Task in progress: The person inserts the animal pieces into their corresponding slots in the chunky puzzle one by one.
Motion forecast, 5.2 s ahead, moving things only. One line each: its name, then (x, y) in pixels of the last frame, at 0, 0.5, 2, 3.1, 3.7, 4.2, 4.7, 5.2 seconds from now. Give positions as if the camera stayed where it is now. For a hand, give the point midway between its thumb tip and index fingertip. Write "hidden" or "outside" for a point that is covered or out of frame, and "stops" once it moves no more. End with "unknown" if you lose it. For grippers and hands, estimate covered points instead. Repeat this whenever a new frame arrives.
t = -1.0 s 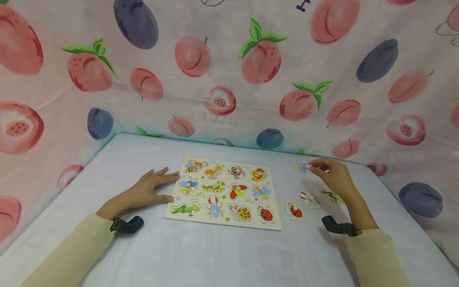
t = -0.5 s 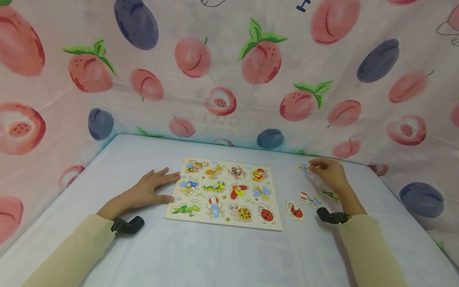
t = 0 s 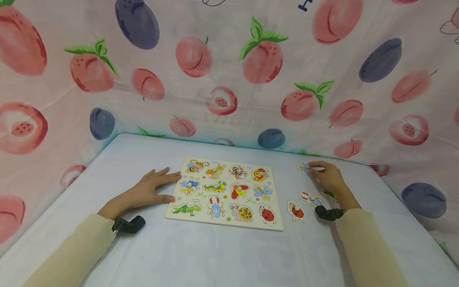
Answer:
blue and yellow butterfly puzzle piece: (305, 168) (304, 169) (303, 172) (297, 168) (287, 172) (279, 175) (272, 180) (266, 187)
right hand: (309, 167) (307, 167) (308, 169) (300, 166) (291, 171) (283, 175) (277, 179) (270, 183)

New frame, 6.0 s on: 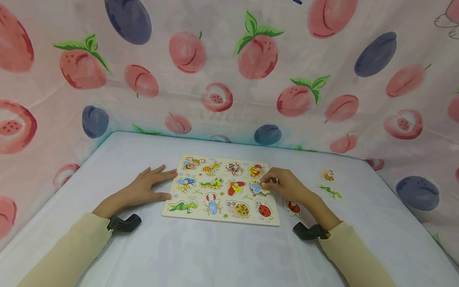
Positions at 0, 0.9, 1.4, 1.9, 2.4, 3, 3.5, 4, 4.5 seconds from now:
right hand: (262, 185) (262, 186) (261, 187) (261, 188) (261, 188) (265, 185) (275, 180) (295, 180) (318, 181)

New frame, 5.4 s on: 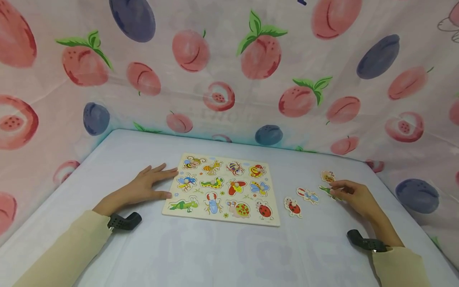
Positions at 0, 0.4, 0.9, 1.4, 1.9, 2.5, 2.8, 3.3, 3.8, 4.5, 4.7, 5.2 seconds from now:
green mantis puzzle piece: (330, 192) (330, 192) (330, 191) (330, 192) (329, 190) (324, 185) (318, 182) (306, 177) (295, 174) (285, 171) (281, 170) (272, 169)
right hand: (331, 187) (330, 189) (330, 190) (330, 190) (330, 189) (326, 184) (319, 182) (308, 179) (298, 175) (288, 172) (284, 172) (274, 169)

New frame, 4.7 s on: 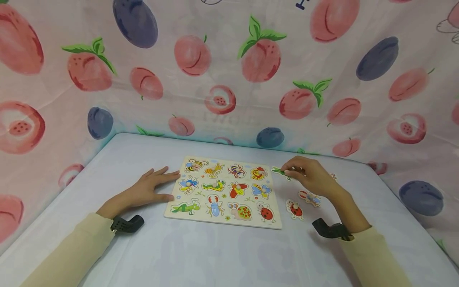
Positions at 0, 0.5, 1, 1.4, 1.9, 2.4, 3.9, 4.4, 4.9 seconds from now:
green mantis puzzle piece: (282, 172) (273, 171) (258, 173) (245, 175) (233, 179) (218, 185) (187, 202) (185, 208) (184, 208)
right hand: (285, 174) (276, 171) (260, 174) (248, 175) (236, 180) (223, 185) (189, 201) (186, 206) (186, 208)

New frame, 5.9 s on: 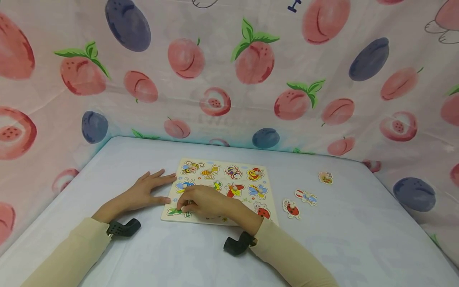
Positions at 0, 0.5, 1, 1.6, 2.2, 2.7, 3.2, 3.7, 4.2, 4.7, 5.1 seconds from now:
right hand: (182, 212) (182, 212) (182, 214) (182, 211) (181, 211) (183, 212) (184, 213) (184, 213) (184, 213) (191, 201) (209, 190)

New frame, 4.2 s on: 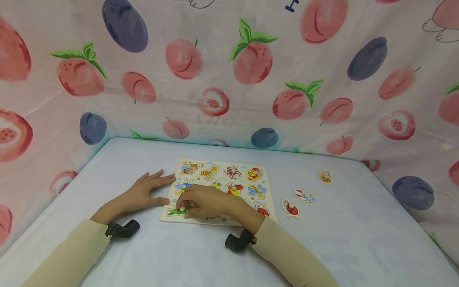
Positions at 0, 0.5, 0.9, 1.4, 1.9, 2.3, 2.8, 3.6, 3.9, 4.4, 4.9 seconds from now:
right hand: (183, 213) (189, 201) (208, 190) (230, 185) (246, 184) (260, 185) (272, 188) (289, 195) (291, 197) (295, 197) (305, 193)

